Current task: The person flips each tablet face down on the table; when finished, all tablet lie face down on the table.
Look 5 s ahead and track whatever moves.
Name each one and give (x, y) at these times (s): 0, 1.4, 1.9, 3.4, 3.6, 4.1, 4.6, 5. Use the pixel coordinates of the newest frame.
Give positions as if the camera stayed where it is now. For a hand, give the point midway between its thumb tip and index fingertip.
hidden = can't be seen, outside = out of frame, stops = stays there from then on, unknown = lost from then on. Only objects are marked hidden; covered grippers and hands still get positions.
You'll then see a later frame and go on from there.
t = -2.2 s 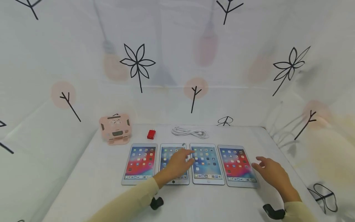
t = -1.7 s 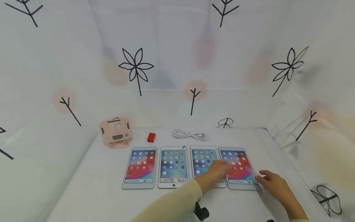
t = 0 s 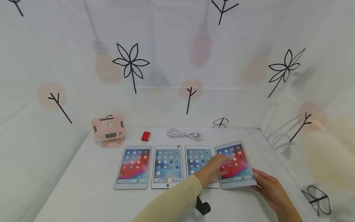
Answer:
left hand: (236, 159) (233, 157) (233, 168) (204, 159) (199, 161) (201, 164) (205, 167) (208, 162)
right hand: (256, 170) (254, 180) (256, 180) (241, 166) (226, 166) (221, 168) (221, 168) (217, 164)

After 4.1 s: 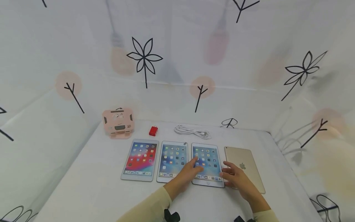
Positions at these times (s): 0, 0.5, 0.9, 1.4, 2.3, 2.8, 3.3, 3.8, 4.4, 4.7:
gold tablet with blue screen: (207, 165) (210, 163) (209, 161) (209, 156) (208, 159) (209, 162) stops
left hand: (206, 163) (210, 166) (214, 161) (215, 154) (202, 155) (201, 160) (202, 159) (204, 159) (165, 158) (164, 158)
right hand: (226, 169) (226, 169) (223, 164) (213, 163) (225, 174) (227, 175) (227, 178) (227, 178) (209, 159) (199, 158)

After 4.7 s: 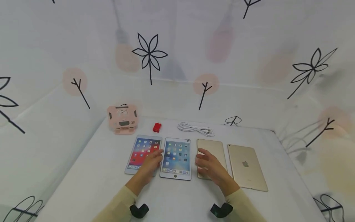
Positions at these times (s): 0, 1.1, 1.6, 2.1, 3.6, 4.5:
gold tablet with blue screen and dark home button: (176, 158) (176, 155) (172, 150) (173, 146) (179, 155) (179, 156)
left hand: (168, 154) (172, 151) (177, 146) (170, 142) (168, 152) (140, 146)
right hand: (203, 155) (191, 155) (181, 155) (185, 159) (195, 166) (176, 151)

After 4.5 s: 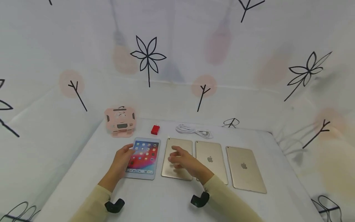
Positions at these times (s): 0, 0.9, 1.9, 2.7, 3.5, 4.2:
gold tablet with red and blue screen: (143, 158) (143, 158) (139, 147) (141, 145) (143, 151) hidden
left hand: (139, 148) (138, 153) (144, 143) (133, 143) (132, 150) unknown
right hand: (175, 153) (161, 152) (149, 140) (157, 155) (157, 160) unknown

